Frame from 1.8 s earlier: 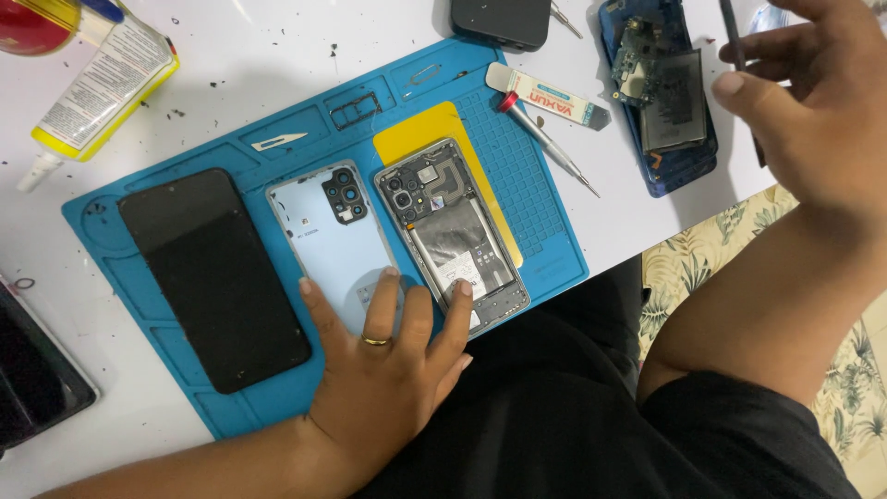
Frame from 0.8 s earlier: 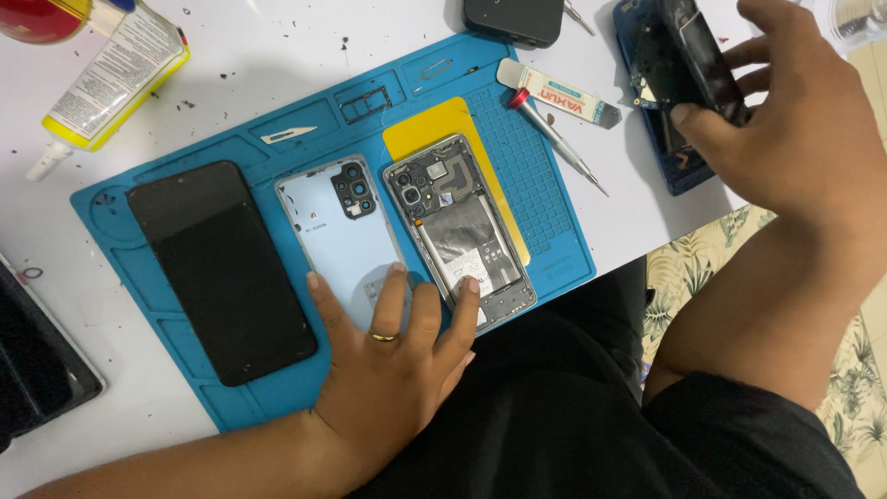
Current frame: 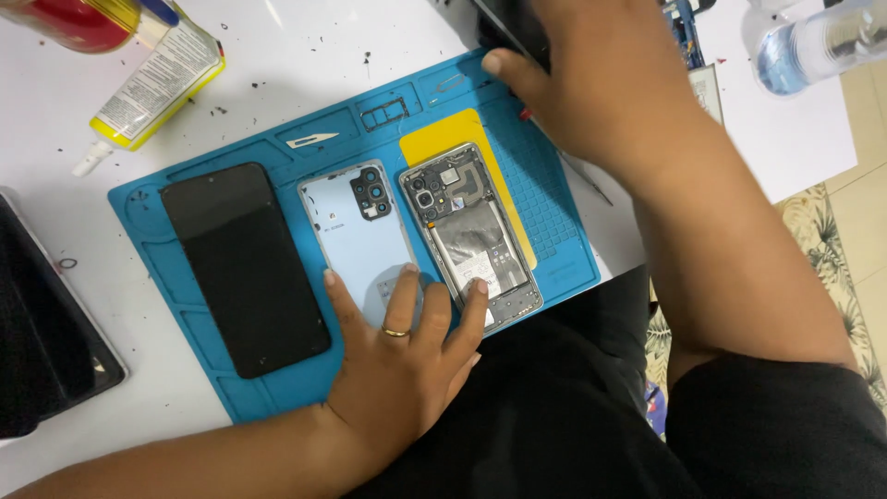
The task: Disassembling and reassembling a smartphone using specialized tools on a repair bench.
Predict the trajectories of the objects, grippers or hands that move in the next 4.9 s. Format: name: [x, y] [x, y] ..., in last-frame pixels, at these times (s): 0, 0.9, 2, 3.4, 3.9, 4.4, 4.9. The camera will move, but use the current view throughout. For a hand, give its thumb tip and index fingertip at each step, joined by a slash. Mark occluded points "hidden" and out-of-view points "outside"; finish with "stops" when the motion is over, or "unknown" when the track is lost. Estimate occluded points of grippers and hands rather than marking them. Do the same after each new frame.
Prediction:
black phone screen frame: [649, 70] [531, 74] stops
silver phone battery: [705, 91] [710, 106] [767, 105] [727, 98] [751, 109] stops
small silver speaker module: hidden hidden [662, 133] [662, 133] [658, 130] [653, 128] [637, 120]
left hand: [478, 359]/[484, 288] [478, 360]/[486, 288] [478, 360]/[484, 288] [517, 364]/[507, 304] [677, 339]/[655, 279] [679, 159]/[670, 162] [679, 134]/[687, 123]

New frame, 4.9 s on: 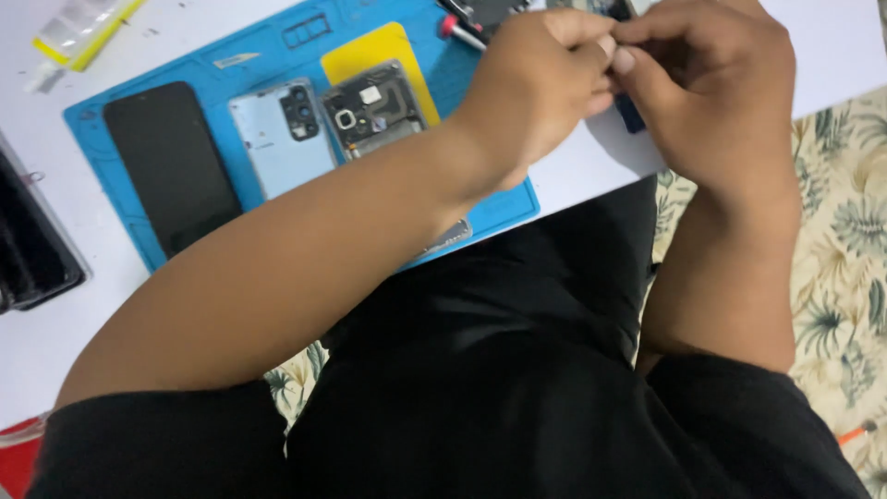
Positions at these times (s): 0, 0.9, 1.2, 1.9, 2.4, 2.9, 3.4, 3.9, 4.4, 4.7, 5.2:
left hand: [616, 44]/[637, 34] [606, 41]/[619, 38] [616, 47]/[637, 45] [612, 41]/[634, 18] [619, 42]/[638, 1] [607, 54]/outside [605, 47]/outside [612, 39]/outside [601, 39]/outside [600, 55]/outside [600, 47]/outside
right hand: [618, 49]/[620, 41] [668, 42]/[646, 48] [631, 36]/[636, 31] [637, 44]/[638, 24] [625, 55]/[633, 36] [633, 56]/[646, 65] [620, 42]/[620, 42] [631, 55]/[638, 52] [633, 52]/[632, 44] [617, 54]/[623, 47] [620, 53]/[635, 43]

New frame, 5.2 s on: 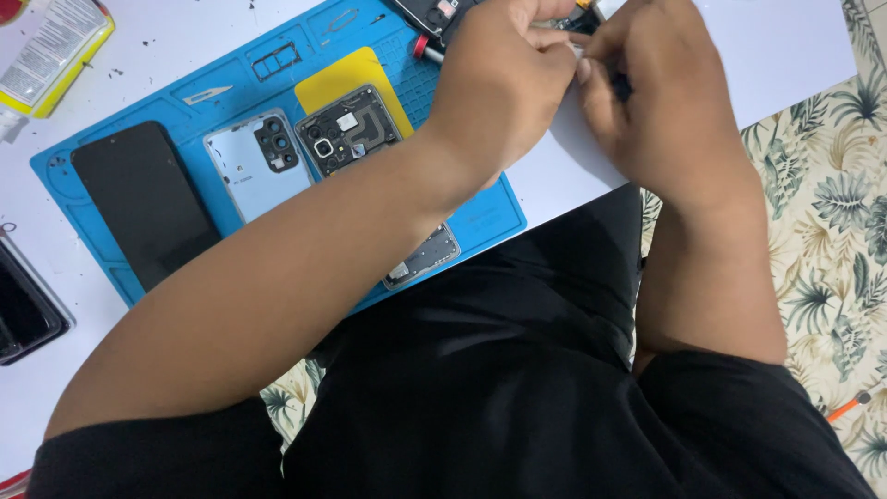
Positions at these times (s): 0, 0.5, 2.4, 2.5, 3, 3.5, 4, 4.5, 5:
black phone screen frame: [435, 14] [435, 14] outside outside outside outside outside [587, 16] [599, 51]
small silver speaker module: [577, 49] [583, 39] [70, 49] [70, 53] [63, 50] [68, 52] [72, 54] [82, 58] hidden
left hand: [570, 57]/outside [570, 42]/[590, 11] [65, 63]/[84, 51] [64, 62]/[80, 53] [60, 59]/[81, 56] [61, 59]/[89, 63] [65, 64]/[88, 57] [59, 62]/[87, 55] [59, 64]/[87, 69]
right hand: [591, 62]/[604, 52] [620, 46]/[602, 37] outside outside outside [576, 41]/outside [533, 30]/outside unknown

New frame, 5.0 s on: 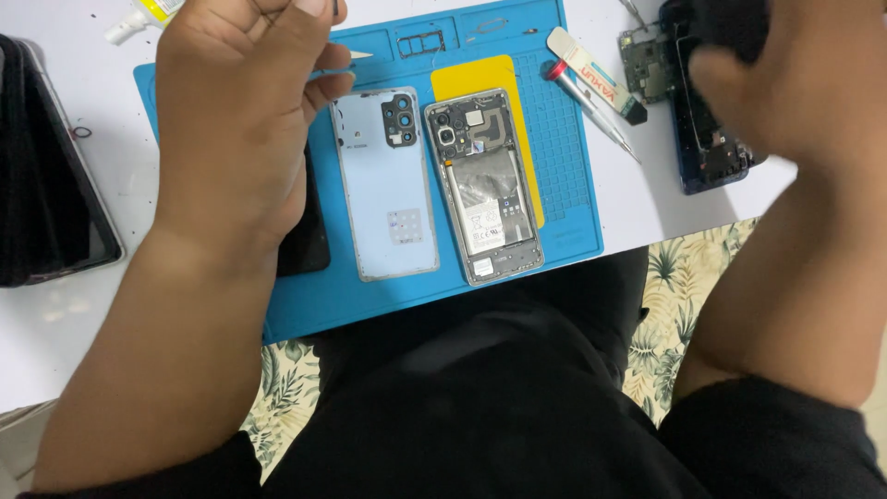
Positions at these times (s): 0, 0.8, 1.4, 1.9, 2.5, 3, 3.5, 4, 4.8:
small silver speaker module: hidden hidden hidden [418, 86] [458, 118] [519, 48] [513, 70] [471, 100] [418, 115]
black phone case with orange camera ring: [729, 28] [715, 25] [726, 71] stops
red-capped screwdriver: [592, 109] [592, 109] [560, 79] [536, 11] [510, 98] [576, 11] [533, 45] [509, 77] [454, 146]
left hand: outside/[334, 5] outside/[350, 13] [344, 12]/[357, 36] [411, 89]/[426, 77] [435, 132]/[416, 94] [428, 163]/[435, 108] [426, 172]/[438, 146] [427, 173]/[433, 151] [421, 143]/[452, 109]
right hand: [717, 49]/[750, 10] [638, 98]/[686, 15] [573, 94]/[593, 91] [551, 32]/[540, 22] [464, 130]/[458, 103] [519, 52]/[526, 32] [515, 82]/[541, 77] [477, 113]/[477, 102] [428, 174]/[412, 150]

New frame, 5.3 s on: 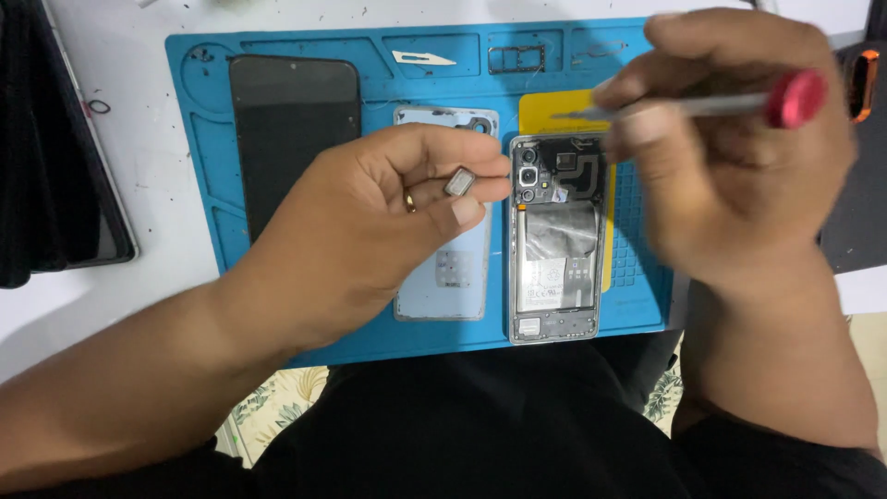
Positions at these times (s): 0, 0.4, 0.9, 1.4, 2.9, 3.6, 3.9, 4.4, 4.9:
small silver speaker module: [460, 182] [446, 171] [430, 158] [428, 156] [453, 148] [446, 152] [450, 153] [454, 150] [471, 170]
red-capped screwdriver: [700, 107] [635, 110] [564, 150] hidden hidden hidden [651, 128] [650, 120] [649, 112]
left hand: [478, 196]/[500, 158] [449, 144]/[488, 134] [453, 168]/[482, 131] [453, 166]/[481, 126] [466, 156]/[473, 131] [459, 164]/[479, 127] [465, 165]/[485, 131] [461, 169]/[480, 109] [470, 192]/[492, 125]
right hand: [639, 99]/[680, 36] [581, 123]/outside [520, 148]/[551, 99] [523, 141]/[548, 105] [550, 164]/[555, 127] [558, 157]/[562, 117] [561, 177]/[565, 141] [574, 167]/[591, 125] [639, 137]/outside

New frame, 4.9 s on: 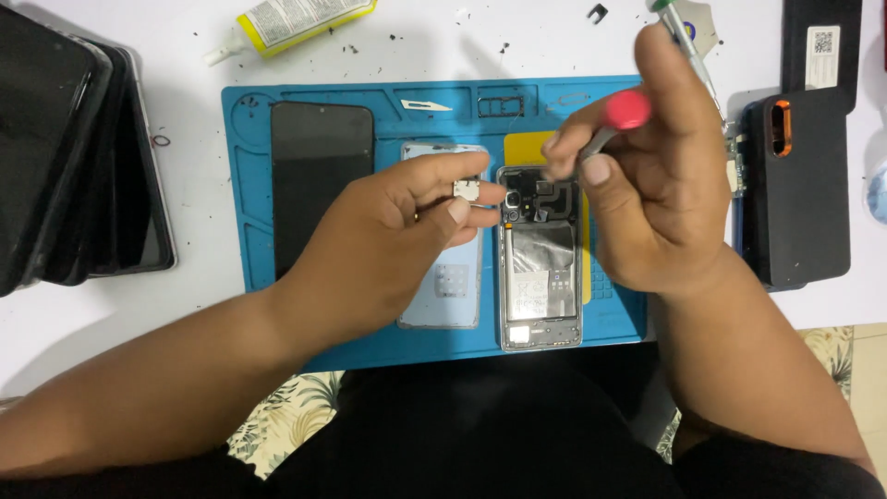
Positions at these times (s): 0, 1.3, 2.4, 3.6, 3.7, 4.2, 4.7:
small silver speaker module: [466, 190] [505, 173] [490, 214] [499, 241] [499, 243] [502, 258] [502, 264]
red-capped screwdriver: [599, 141] [545, 192] [554, 206] [594, 155] [593, 155] [575, 167] [552, 176]
left hand: [465, 205]/[483, 157] [469, 211]/[479, 156] [484, 227]/[498, 199] [485, 239]/[500, 237] [483, 242]/[498, 238] [481, 275]/[496, 248] [465, 283]/[500, 246]
right hand: [595, 162]/[658, 45] [528, 189]/[515, 181] [508, 219]/[507, 219] [561, 167]/[625, 82] [560, 167]/[621, 84] [553, 177]/[579, 117] [535, 193]/[549, 142]

